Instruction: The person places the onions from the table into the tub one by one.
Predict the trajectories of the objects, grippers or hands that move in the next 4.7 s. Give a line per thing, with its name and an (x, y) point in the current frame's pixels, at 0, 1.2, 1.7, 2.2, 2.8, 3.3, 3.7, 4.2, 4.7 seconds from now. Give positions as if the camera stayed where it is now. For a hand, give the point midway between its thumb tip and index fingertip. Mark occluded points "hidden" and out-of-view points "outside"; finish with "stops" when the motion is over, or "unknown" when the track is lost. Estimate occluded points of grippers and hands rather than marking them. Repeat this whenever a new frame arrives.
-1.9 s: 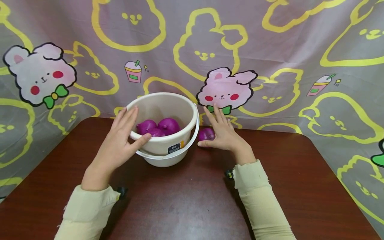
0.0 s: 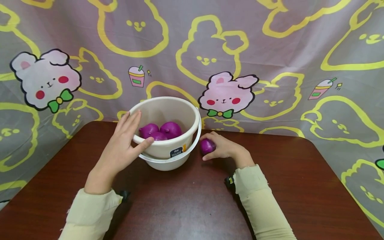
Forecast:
purple onion: (208, 147) (208, 152) (209, 149) (213, 145) (220, 141) (222, 138) (224, 137) stops
right hand: (201, 149) (201, 154) (203, 151) (206, 148) (213, 143) (215, 141) (216, 139) stops

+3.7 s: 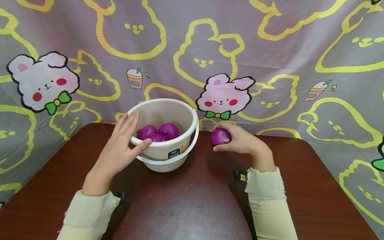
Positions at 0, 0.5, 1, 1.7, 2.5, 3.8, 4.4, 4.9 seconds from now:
purple onion: (221, 138) (222, 138) (223, 137) (224, 137) (226, 139) (211, 143) (201, 139) (193, 136)
right hand: (213, 140) (214, 140) (215, 139) (216, 140) (216, 142) (201, 147) (190, 144) (184, 140)

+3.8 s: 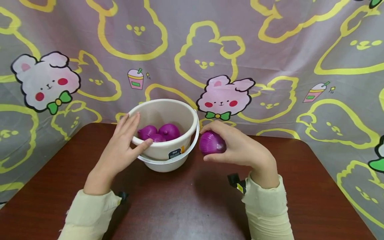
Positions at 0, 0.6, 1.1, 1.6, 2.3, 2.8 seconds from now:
purple onion: (212, 144) (201, 140) (194, 136) (188, 130) (178, 121) (171, 122)
right hand: (202, 147) (191, 144) (185, 140) (178, 133) (169, 123) (161, 124)

